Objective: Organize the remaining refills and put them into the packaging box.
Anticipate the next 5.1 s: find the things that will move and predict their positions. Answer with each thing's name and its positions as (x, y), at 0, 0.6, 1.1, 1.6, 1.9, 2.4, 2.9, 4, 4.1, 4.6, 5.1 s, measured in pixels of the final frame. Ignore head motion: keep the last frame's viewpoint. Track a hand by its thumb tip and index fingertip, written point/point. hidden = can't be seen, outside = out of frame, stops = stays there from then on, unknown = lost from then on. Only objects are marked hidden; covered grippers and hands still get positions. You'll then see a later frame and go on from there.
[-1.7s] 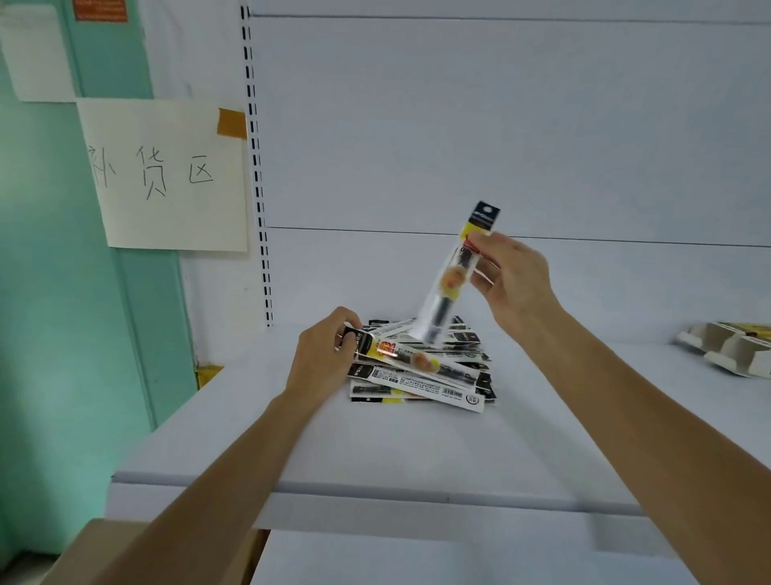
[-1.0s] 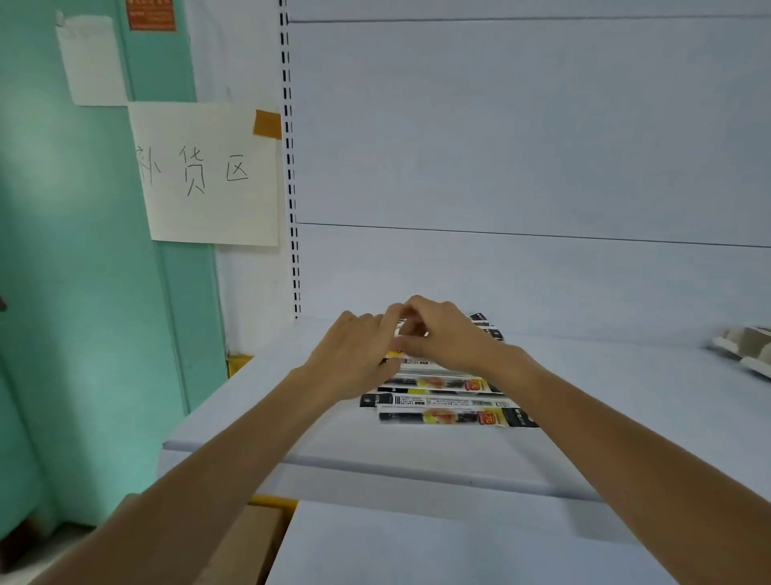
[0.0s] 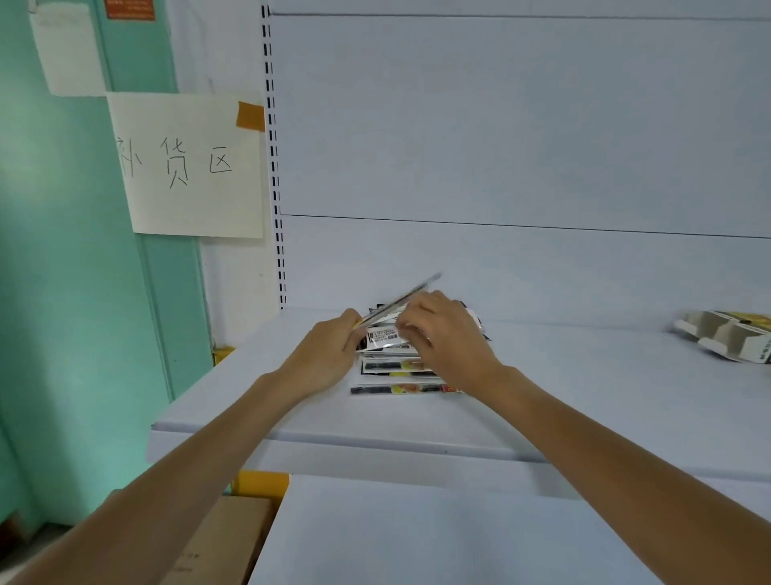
first bunch of packaged pen refills: (395, 303) (406, 309) (414, 338) (442, 339) (505, 335) (757, 362) outside outside outside outside outside
left hand: (363, 324)/(356, 338) (390, 324)/(369, 344) (394, 360)/(376, 360) (406, 339)/(401, 331) (479, 338)/(471, 337) (767, 367)/(720, 383) outside outside outside outside outside
right hand: (402, 329)/(401, 323) (445, 368)/(453, 329) (453, 339)/(447, 330) (477, 351)/(477, 299) (536, 309)/(536, 290) outside outside outside outside outside outside

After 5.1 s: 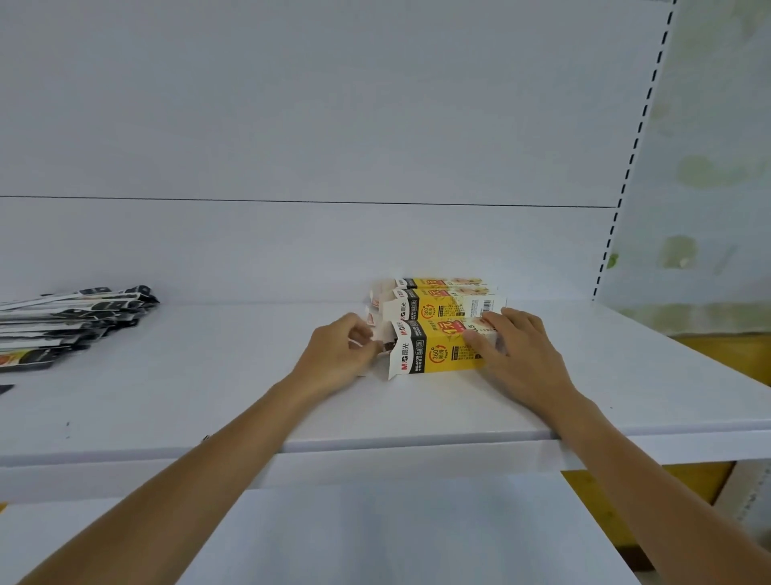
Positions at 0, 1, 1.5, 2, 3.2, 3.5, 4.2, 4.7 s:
yellow refill packaging box: (448, 345) (449, 346) (464, 338) (499, 335) stops
left hand: (380, 340)/(374, 337) (377, 351)/(403, 346) (393, 356)/(399, 360) (130, 323)/(148, 316) outside outside outside outside
right hand: (468, 328)/(481, 310) (466, 329)/(477, 310) (491, 329)/(495, 309) (260, 250)/(256, 192) (83, 323)/(102, 294) (64, 331)/(77, 320) outside outside

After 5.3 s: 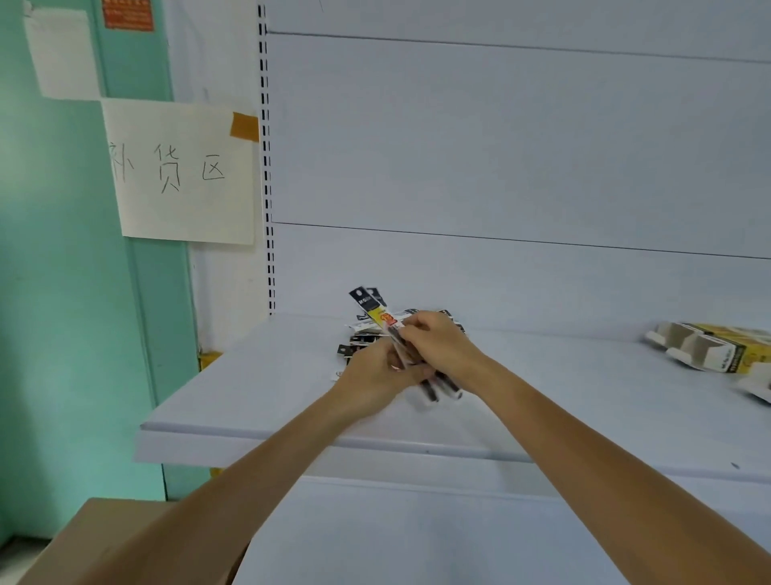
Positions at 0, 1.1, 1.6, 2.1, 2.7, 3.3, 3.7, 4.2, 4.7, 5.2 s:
yellow refill packaging box: (760, 382) (760, 382) (760, 382) (760, 382) (751, 389) (720, 389) (711, 388) (694, 387) stops
second bunch of packaged pen refills: (401, 341) (390, 363) (417, 359) (576, 359) (770, 379) outside outside outside outside outside
left hand: (434, 361)/(427, 363) (383, 373)/(362, 356) (426, 363)/(400, 363) (562, 350)/(539, 364) (739, 368)/(722, 376) (765, 367)/(749, 368) outside/(761, 366) (760, 376)/(753, 365) outside outside
right hand: (399, 328)/(394, 339) (426, 330)/(426, 345) (452, 328)/(462, 360) (665, 348)/(654, 337) outside outside outside outside stops

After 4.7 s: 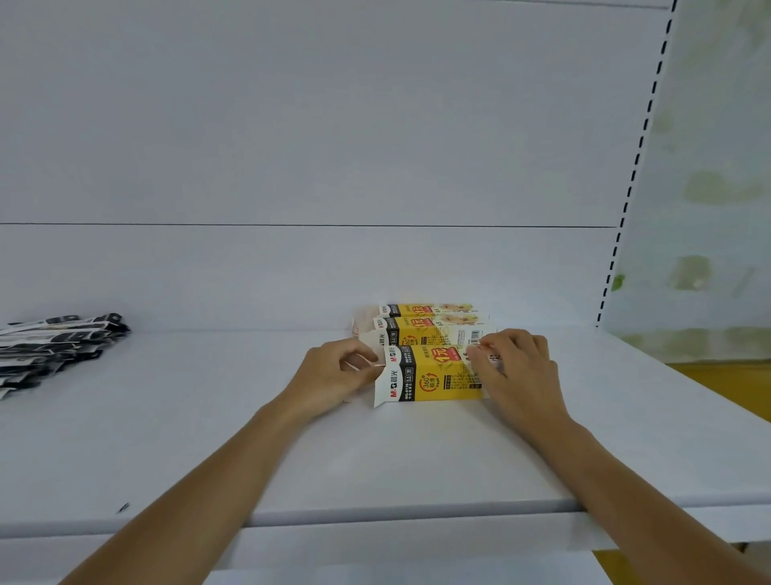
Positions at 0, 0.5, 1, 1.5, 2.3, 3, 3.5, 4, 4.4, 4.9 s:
yellow refill packaging box: (441, 373) (443, 374) (442, 373) (440, 374) (442, 373) (411, 361) stops
left hand: (383, 363)/(384, 359) (387, 369)/(393, 360) (393, 376)/(407, 353) (359, 376)/(384, 366) (371, 377)/(386, 359) (348, 351)/(348, 345) outside outside outside outside
right hand: (472, 347)/(476, 342) (474, 347)/(476, 342) (478, 348)/(478, 346) (476, 350)/(476, 346) (477, 349)/(477, 346) (454, 311)/(451, 286) outside outside outside outside

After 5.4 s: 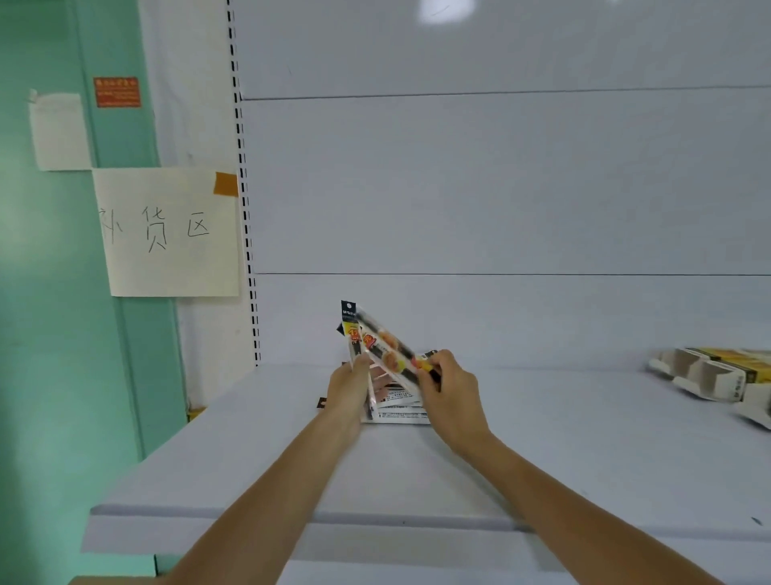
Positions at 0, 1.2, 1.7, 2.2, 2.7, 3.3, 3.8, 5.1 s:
yellow refill packaging box: (758, 408) (758, 408) (758, 408) (758, 408) (758, 408) outside outside outside
third bunch of packaged pen refills: (379, 353) (365, 384) (396, 395) (487, 417) (714, 393) (751, 393) (766, 399) outside
left hand: (369, 357)/(384, 363) (386, 405)/(381, 410) (373, 407)/(390, 354) (461, 415)/(455, 396) (730, 378)/(679, 411) (744, 386)/(720, 408) (757, 391)/(729, 411) outside
right hand: (417, 363)/(422, 375) (376, 360)/(387, 376) (383, 415)/(384, 401) (508, 362)/(520, 407) (737, 354)/(724, 373) outside outside outside

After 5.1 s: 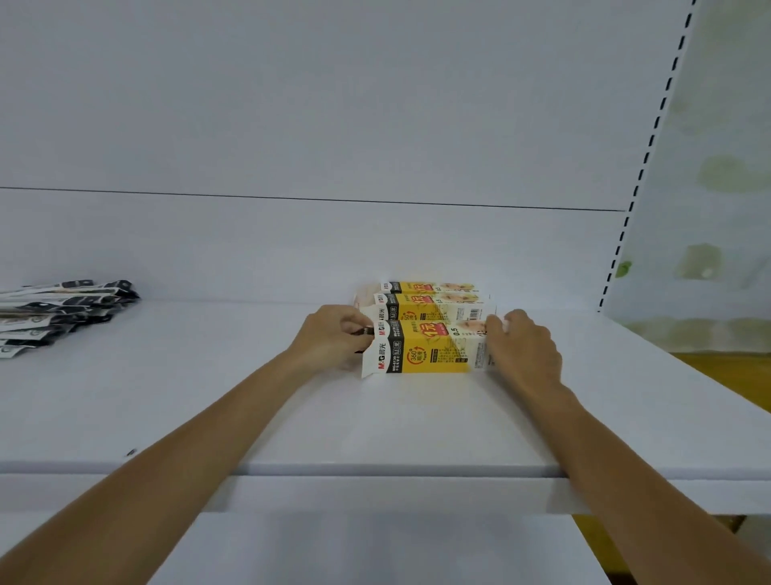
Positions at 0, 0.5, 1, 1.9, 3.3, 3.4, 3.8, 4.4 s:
left hand: (374, 337)/(374, 329) (365, 338)/(365, 323) (364, 338)/(375, 315) (367, 331)/(374, 324) outside outside outside outside
right hand: (495, 315)/(502, 332) (490, 316)/(499, 329) (498, 317)/(504, 333) (498, 317)/(501, 330) outside outside outside outside

